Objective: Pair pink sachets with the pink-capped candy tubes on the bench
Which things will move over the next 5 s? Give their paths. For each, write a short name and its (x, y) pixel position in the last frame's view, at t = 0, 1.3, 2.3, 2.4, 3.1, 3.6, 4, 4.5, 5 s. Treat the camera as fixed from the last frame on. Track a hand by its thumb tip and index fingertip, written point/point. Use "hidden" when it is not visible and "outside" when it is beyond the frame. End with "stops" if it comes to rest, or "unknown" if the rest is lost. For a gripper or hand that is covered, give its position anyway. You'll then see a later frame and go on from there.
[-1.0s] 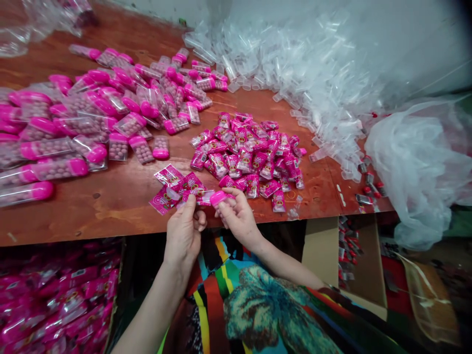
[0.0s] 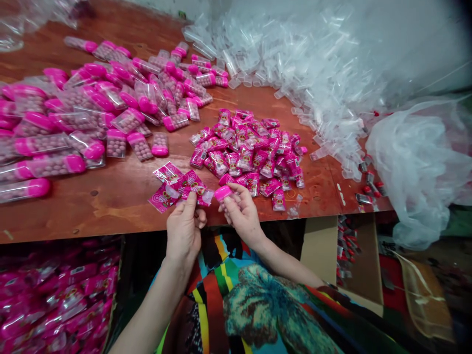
pink-capped candy tube: (225, 196) (211, 204) (210, 205) (210, 204) (211, 205) (208, 200) (209, 198) (207, 197) hidden
left hand: (198, 186)/(195, 208) (211, 193)/(206, 210) (213, 195)/(200, 210) (213, 195)/(202, 205) (214, 196)/(213, 212) (215, 195)/(210, 208) (220, 197)/(212, 213) (220, 199)/(213, 215) (166, 200)/(159, 187)
right hand: (220, 195)/(224, 187) (211, 209)/(211, 194) (205, 212)/(208, 194) (205, 213)/(208, 194) (209, 212)/(208, 200) (203, 211)/(206, 194) (213, 196)/(213, 192) (204, 204)/(204, 194) (199, 192)/(197, 178)

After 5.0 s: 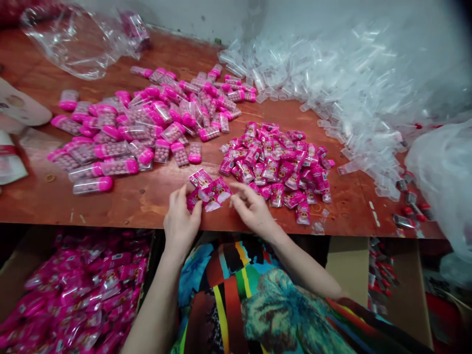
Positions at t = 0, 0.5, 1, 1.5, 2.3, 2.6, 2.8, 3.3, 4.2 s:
pink-capped candy tube: (195, 153) (195, 153) (195, 153) (195, 153) (217, 175) (239, 193) (243, 193) (241, 199) (248, 196)
pink printed sachet: hidden (211, 187) (211, 186) (183, 183) (190, 183) (211, 190) (217, 191) (222, 192) (223, 191)
left hand: (196, 202)/(191, 189) (205, 201)/(204, 198) (224, 184)/(209, 202) (189, 177)/(176, 199) (192, 183)/(180, 194) (211, 182)/(201, 194) (222, 183)/(211, 194) (224, 184)/(214, 195) (227, 185)/(218, 196)
right hand: (228, 197)/(226, 184) (207, 197)/(205, 202) (208, 192)/(215, 195) (199, 163)/(194, 173) (216, 176)/(215, 184) (237, 186)/(232, 192) (243, 191)/(234, 192) (244, 193)/(230, 192) (241, 204)/(242, 185)

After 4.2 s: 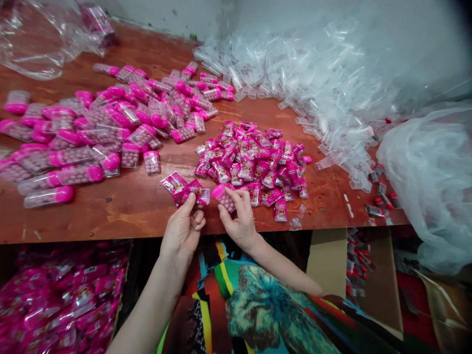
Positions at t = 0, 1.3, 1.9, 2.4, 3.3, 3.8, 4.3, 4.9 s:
pink-capped candy tube: (223, 199) (213, 204) (210, 201) (205, 199) (201, 204) (238, 162) hidden hidden
pink printed sachet: (198, 196) (199, 191) (202, 196) (198, 193) (198, 200) (237, 160) hidden hidden
pink printed sachet: hidden hidden hidden hidden hidden (192, 191) (191, 197) (177, 184)
left hand: (201, 188)/(192, 200) (210, 194)/(202, 214) (220, 205)/(209, 226) (204, 198)/(195, 188) unknown
right hand: (218, 207)/(218, 187) (212, 207)/(206, 193) (209, 207)/(200, 191) (208, 208)/(199, 193) (206, 209)/(202, 212) (232, 176)/(235, 161) (197, 189)/(196, 191) (177, 181)/(181, 183)

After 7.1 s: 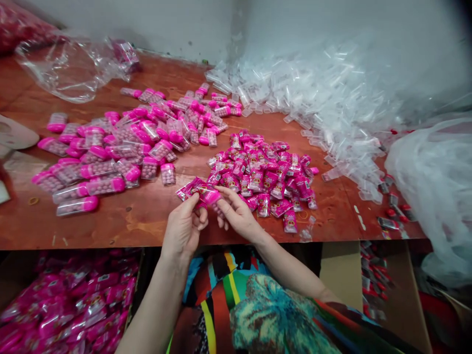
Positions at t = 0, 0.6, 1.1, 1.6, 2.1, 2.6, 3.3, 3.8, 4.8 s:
pink-capped candy tube: (215, 198) (221, 201) (217, 207) (219, 208) (216, 207) (244, 174) hidden hidden hidden
pink printed sachet: (201, 191) (201, 193) (200, 194) (204, 194) (209, 201) (242, 171) hidden hidden hidden
pink printed sachet: hidden hidden hidden hidden hidden (199, 208) (200, 207) (191, 211) (138, 197)
left hand: (206, 189)/(197, 202) (206, 193)/(195, 204) (212, 189)/(205, 203) (221, 198)/(213, 215) (224, 202)/(213, 220) (215, 214)/(212, 220) (204, 212)/(196, 221) (190, 214)/(183, 211) (149, 191)/(143, 208)
right hand: (212, 201)/(209, 189) (218, 209)/(215, 193) (212, 218)/(209, 201) (220, 208)/(213, 195) (218, 207)/(214, 199) (234, 186)/(238, 169) (202, 211)/(207, 211) (208, 199)/(215, 209) (158, 176)/(168, 179)

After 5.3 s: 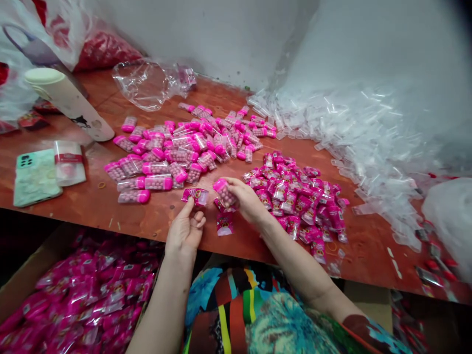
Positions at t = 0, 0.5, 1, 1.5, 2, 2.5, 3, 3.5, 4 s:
pink-capped candy tube: (224, 192) (234, 207) (252, 221) (249, 219) (251, 217) (282, 196) hidden hidden hidden
pink printed sachet: (195, 196) (223, 200) (245, 209) (243, 209) (247, 212) (284, 194) hidden hidden hidden
pink printed sachet: hidden hidden hidden hidden hidden (229, 220) (227, 214) (213, 205) (211, 197)
left hand: (199, 191)/(189, 203) (227, 193)/(220, 204) (256, 214)/(244, 219) (254, 212)/(246, 221) (260, 215)/(248, 228) (237, 214)/(229, 218) (236, 222)/(224, 229) (224, 204)/(210, 218) (220, 201)/(213, 212)
right hand: (220, 184)/(215, 180) (228, 206)/(228, 195) (246, 213)/(242, 201) (246, 220)/(244, 205) (251, 218)/(245, 207) (273, 204)/(280, 186) (230, 218)/(232, 221) (228, 200)/(228, 202) (212, 201)/(216, 203)

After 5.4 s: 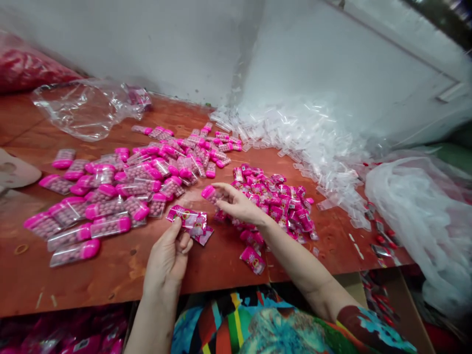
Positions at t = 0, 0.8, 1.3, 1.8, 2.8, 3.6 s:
pink-capped candy tube: (215, 195) (225, 247) (248, 233) (247, 238) (244, 250) (232, 250)
pink printed sachet: (181, 216) (197, 222) (217, 219) (234, 217) (209, 244) (219, 239)
left hand: (185, 216)/(174, 229) (202, 224)/(199, 246) unknown
right hand: (212, 204)/(207, 186) (217, 243)/(216, 246) (208, 247)/(205, 231) unknown

